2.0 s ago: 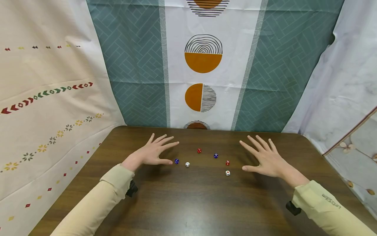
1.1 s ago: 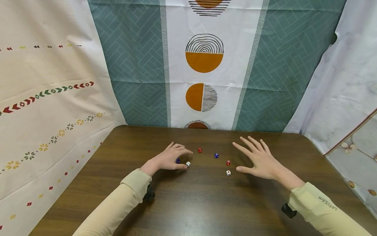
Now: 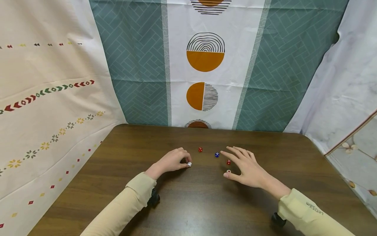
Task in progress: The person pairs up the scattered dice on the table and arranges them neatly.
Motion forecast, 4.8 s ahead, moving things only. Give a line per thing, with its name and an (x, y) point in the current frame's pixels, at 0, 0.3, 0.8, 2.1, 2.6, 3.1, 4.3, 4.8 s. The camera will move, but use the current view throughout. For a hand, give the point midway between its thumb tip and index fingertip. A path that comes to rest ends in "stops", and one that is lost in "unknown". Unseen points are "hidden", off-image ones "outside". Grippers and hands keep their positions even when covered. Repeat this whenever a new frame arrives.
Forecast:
white die: (189, 164) (191, 167) (195, 170) (204, 181) stops
left hand: (188, 166) (190, 168) (194, 172) (202, 184) stops
right hand: (221, 163) (218, 165) (216, 166) (206, 182) (205, 185) stops

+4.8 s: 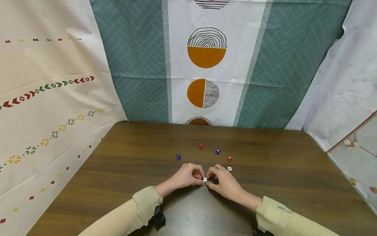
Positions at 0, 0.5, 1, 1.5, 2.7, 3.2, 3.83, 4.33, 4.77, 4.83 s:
white die: (230, 169) (230, 169) (229, 169) (229, 169) (220, 174) (214, 178) (210, 180) (210, 180) hidden hidden
right hand: (205, 183) (206, 181) (221, 164) (228, 168) (218, 177) (212, 180) (209, 183) (208, 183) unknown

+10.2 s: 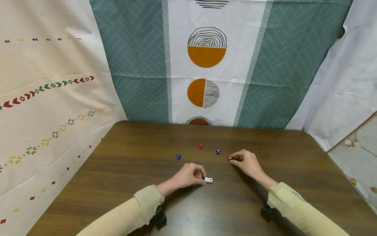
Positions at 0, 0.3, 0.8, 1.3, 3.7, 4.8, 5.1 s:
red die: (230, 158) (230, 158) (223, 160) (214, 167) (210, 171) stops
right hand: (229, 160) (229, 160) (222, 163) (213, 168) (209, 173) stops

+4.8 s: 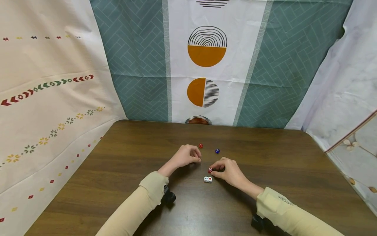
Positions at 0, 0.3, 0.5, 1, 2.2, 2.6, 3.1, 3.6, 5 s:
red die: (201, 146) (201, 146) (201, 145) (201, 146) (203, 165) (204, 169) stops
left hand: (199, 160) (199, 146) (199, 144) (199, 147) (202, 167) (203, 170) stops

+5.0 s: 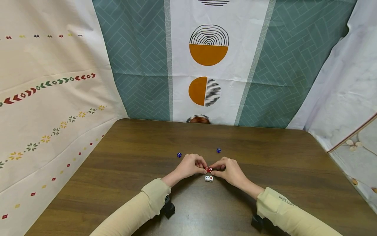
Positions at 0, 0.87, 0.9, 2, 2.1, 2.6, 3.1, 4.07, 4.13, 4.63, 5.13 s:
blue die: hidden hidden hidden (179, 155) (179, 155) (179, 155) (179, 155) (187, 155) (189, 155) (201, 158) (206, 160)
left hand: (205, 171) (205, 171) (205, 171) (201, 165) (198, 159) (181, 151) (178, 155) (186, 156) (187, 157) (199, 159) (204, 160)

